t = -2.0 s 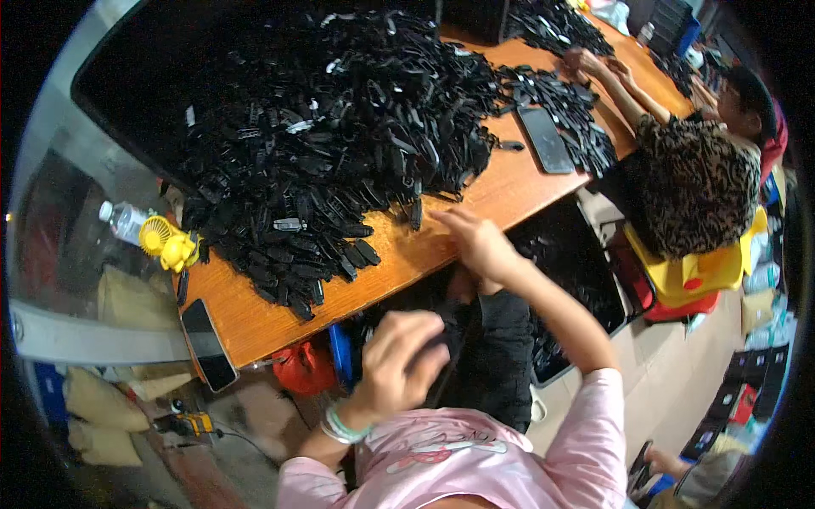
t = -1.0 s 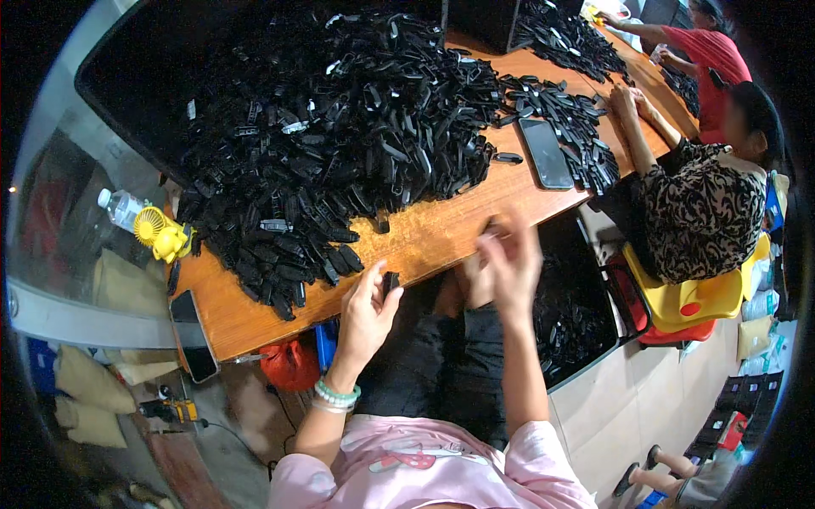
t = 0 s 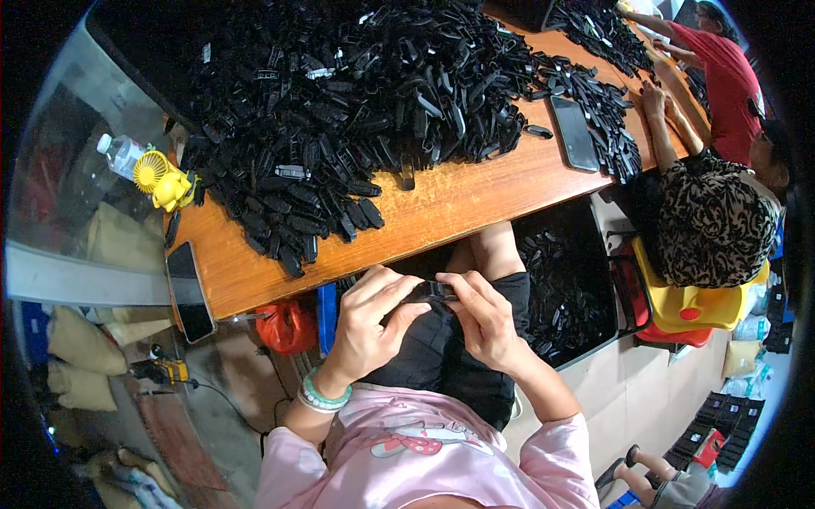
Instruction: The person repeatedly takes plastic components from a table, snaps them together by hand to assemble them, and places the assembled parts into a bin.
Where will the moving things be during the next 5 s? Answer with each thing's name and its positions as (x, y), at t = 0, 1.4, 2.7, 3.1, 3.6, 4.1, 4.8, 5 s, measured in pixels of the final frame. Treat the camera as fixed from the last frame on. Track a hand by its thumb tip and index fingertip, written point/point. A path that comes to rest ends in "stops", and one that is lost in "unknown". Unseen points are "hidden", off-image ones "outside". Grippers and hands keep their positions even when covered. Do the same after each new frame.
black plastic clip frame: (405, 176) (405, 176) (402, 287) (414, 289) hidden hidden hidden hidden
left hand: (423, 299)/(418, 277) (348, 205)/(327, 207) (400, 281)/(395, 260) (393, 287)/(399, 269) (443, 252)/(451, 222) (458, 252)/(481, 234) (471, 235)/(492, 217) (468, 230)/(486, 213)
right hand: (452, 302)/(441, 268) (403, 201)/(406, 189) (407, 293)/(405, 251) (407, 291)/(411, 273) (486, 117)/(482, 103) (385, 59)/(396, 43) (448, 71)/(445, 37) (494, 151)/(492, 134)

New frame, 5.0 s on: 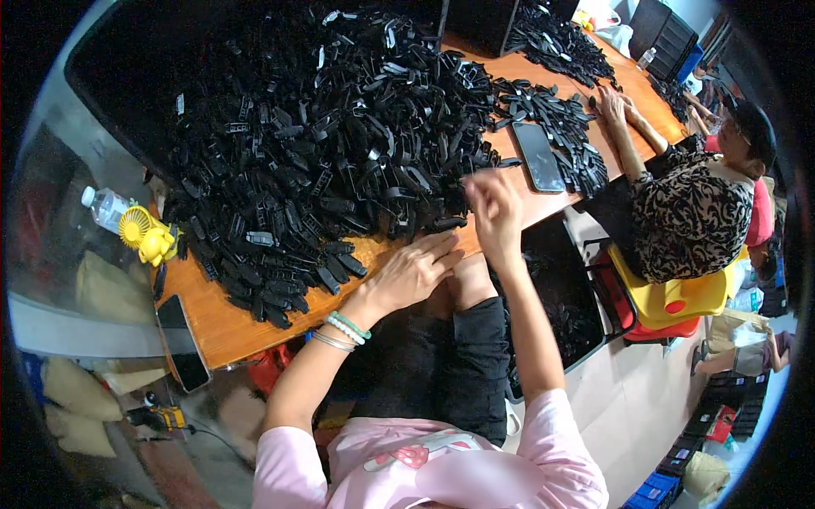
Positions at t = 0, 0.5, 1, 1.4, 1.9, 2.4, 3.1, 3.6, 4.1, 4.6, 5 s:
black plastic clip cover: hidden (325, 281) (328, 304) (390, 319) (390, 327) (399, 334) hidden hidden hidden hidden hidden
black plastic clip frame: hidden (448, 233) (443, 244) (410, 317) (402, 325) (412, 337) hidden hidden hidden hidden hidden
black plastic clip cover: hidden hidden (341, 271) (341, 271) (341, 271) (341, 271) (340, 282) (389, 322) (389, 328) (382, 328) hidden
black plastic clip frame: hidden hidden hidden (433, 239) (433, 239) (433, 239) (461, 256) (408, 325) (400, 327) (397, 330) hidden
left hand: (441, 265)/(458, 247) (343, 274)/(329, 278) (338, 288)/(333, 298) (389, 328)/(384, 306) (398, 333)/(387, 316) (384, 335)/(392, 318) (352, 286)/(337, 284) (396, 332)/(383, 309) (395, 334)/(384, 318) (375, 332)/(380, 314) (352, 262)/(352, 247)
right hand: (459, 187)/(455, 170) (449, 235)/(455, 223) (438, 246)/(443, 239) (413, 318)/(404, 292) (408, 337)/(396, 307) (398, 343)/(401, 324) (453, 250)/(456, 237) (408, 330)/(399, 293) (403, 338)/(394, 307) (389, 332)/(389, 318) (419, 252)/(409, 240)

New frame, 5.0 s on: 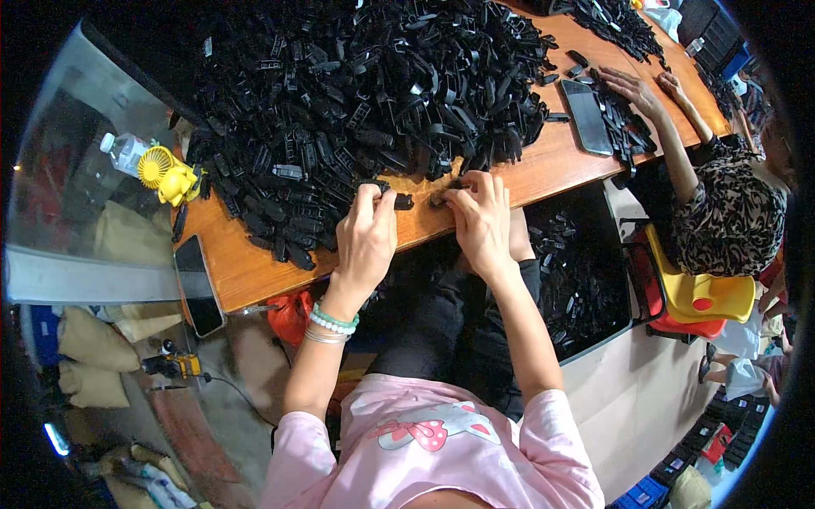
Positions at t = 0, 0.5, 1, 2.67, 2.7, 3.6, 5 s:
black plastic clip cover: (397, 200) (421, 245) (425, 251) hidden hidden hidden hidden
black plastic clip frame: (444, 195) (446, 243) (439, 252) hidden hidden hidden hidden
black plastic clip cover: (373, 185) (373, 185) (373, 185) (383, 188) (386, 190) (364, 238) (406, 283)
black plastic clip frame: hidden hidden hidden (480, 176) (480, 176) (459, 213) (427, 282)
left hand: (387, 203)/(388, 188) (421, 259)/(421, 245) (424, 261)/(416, 246) (368, 193)/(369, 178) (372, 192)/(373, 178) (365, 244)/(333, 221) (406, 291)/(399, 268)
right hand: (458, 200)/(449, 185) (447, 249)/(442, 222) (444, 270)/(435, 239) (463, 216)/(461, 204) (477, 198)/(475, 187) (460, 223)/(465, 196) (435, 294)/(424, 261)

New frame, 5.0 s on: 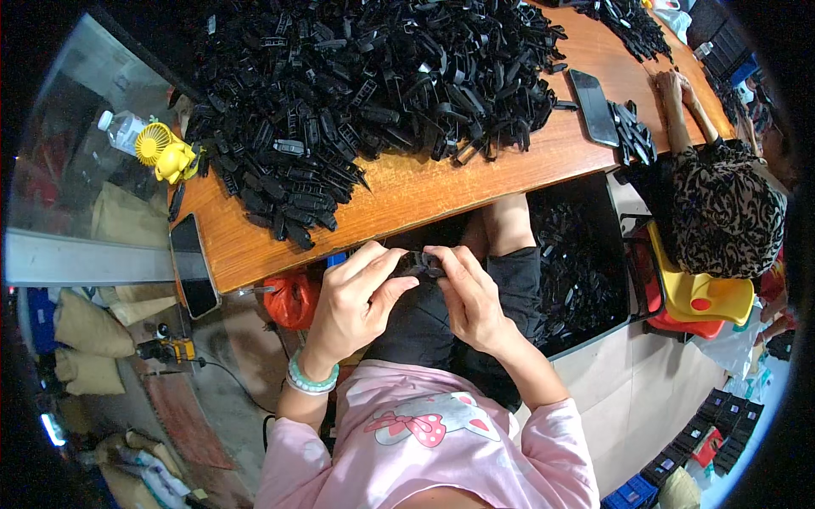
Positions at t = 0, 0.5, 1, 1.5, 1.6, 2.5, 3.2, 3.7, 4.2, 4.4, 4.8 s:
black plastic clip cover: (411, 263) (424, 253) (441, 299) (447, 269) (443, 275) (438, 278) (457, 264) hidden hidden hidden hidden
black plastic clip frame: (432, 265) (439, 257) (454, 306) hidden hidden hidden hidden hidden hidden hidden hidden
thin black plastic scrap: (363, 182) (363, 182) (363, 182) (372, 193) (375, 196) hidden hidden hidden hidden hidden hidden
black plastic clip cover: hidden hidden hidden hidden hidden hidden hidden (316, 239) (317, 262) (362, 267) (384, 278)
black plastic clip frame: hidden (466, 154) (466, 154) (466, 154) (466, 154) hidden hidden (466, 156) (442, 208) (421, 238) (398, 275)
left hand: (410, 273)/(403, 248) (426, 258)/(416, 241) (440, 309)/(442, 283) (394, 236)/(394, 193) (384, 240)/(398, 220) (274, 295)/(274, 289) (332, 313)/(325, 290) (310, 224)/(300, 237) (314, 261)/(305, 258) (366, 281)/(359, 256) (390, 286)/(383, 259)
right hand: (439, 277)/(430, 242) (445, 274)/(440, 234) (449, 311)/(452, 283) (447, 287)/(451, 254) (444, 292)/(446, 264) (455, 283)/(454, 271) (457, 278)/(454, 268) (488, 165)/(484, 148) (443, 213)/(442, 192) (432, 235)/(422, 221) (406, 291)/(395, 256)

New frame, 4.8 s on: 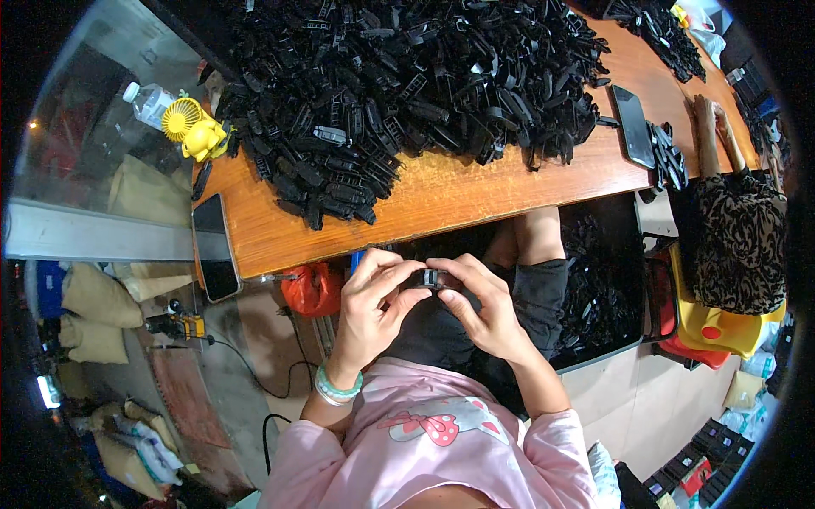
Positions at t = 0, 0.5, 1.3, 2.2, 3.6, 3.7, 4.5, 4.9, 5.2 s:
black plastic clip cover: hidden hidden (327, 209) (342, 209) (412, 269) (413, 270) (418, 271) hidden hidden
black plastic clip frame: hidden hidden hidden (436, 189) (432, 269) (432, 269) (434, 275) hidden hidden
left hand: (422, 287)/(418, 259) (431, 283)/(427, 257) (333, 203)/(320, 213) (341, 205)/(339, 220) (420, 275)/(412, 247) (421, 275)/(412, 248) (417, 275)/(414, 248) (363, 246)/(362, 232) (351, 201)/(346, 186)
right hand: (437, 294)/(431, 257) (432, 293)/(429, 255) (454, 217)/(456, 202) (447, 197)/(449, 190) (437, 284)/(426, 246) (438, 284)/(427, 247) (419, 289)/(423, 247) (419, 273)/(419, 252) (455, 178)/(445, 162)

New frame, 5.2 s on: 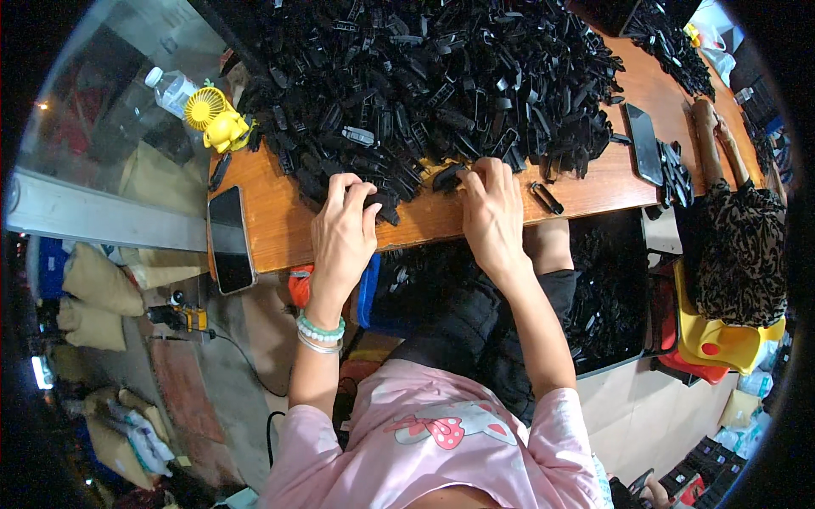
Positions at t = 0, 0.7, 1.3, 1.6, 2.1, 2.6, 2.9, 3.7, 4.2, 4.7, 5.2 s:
black plastic clip cover: (371, 204) (449, 257) (450, 265) (457, 264) hidden hidden hidden hidden hidden hidden hidden
black plastic clip frame: (546, 199) (507, 240) (469, 269) (475, 271) hidden hidden hidden hidden hidden hidden hidden
black plastic clip cover: (447, 178) (447, 178) (447, 178) (447, 178) (447, 178) (455, 199) (466, 235) (462, 248) (456, 273) hidden hidden
black plastic clip frame: hidden hidden hidden hidden hidden hidden (491, 233) (474, 251) (469, 277) hidden hidden
black plastic clip cover: hidden hidden hidden hidden hidden hidden hidden hidden (360, 213) (362, 221) (397, 239)
black plastic clip frame: hidden hidden hidden hidden hidden hidden hidden hidden (503, 186) (507, 187) (478, 190)
left hand: (372, 201)/(369, 186) (452, 270)/(449, 242) (459, 275)/(453, 249) (460, 269)/(456, 243) (457, 208)/(452, 192) (454, 209)/(446, 200) (463, 245)/(458, 221) (463, 255)/(455, 234) (447, 273)/(454, 254) (381, 216)/(365, 225) (399, 246)/(384, 223)
right hand: (474, 185)/(466, 169) (515, 236)/(502, 208) (475, 289)/(469, 247) (464, 284)/(472, 239) (483, 249)/(480, 237) (517, 163)/(514, 146) (505, 230)/(495, 204) (478, 270)/(475, 232) (455, 285)/(462, 264) (504, 181)/(513, 176) (497, 192)/(491, 171)

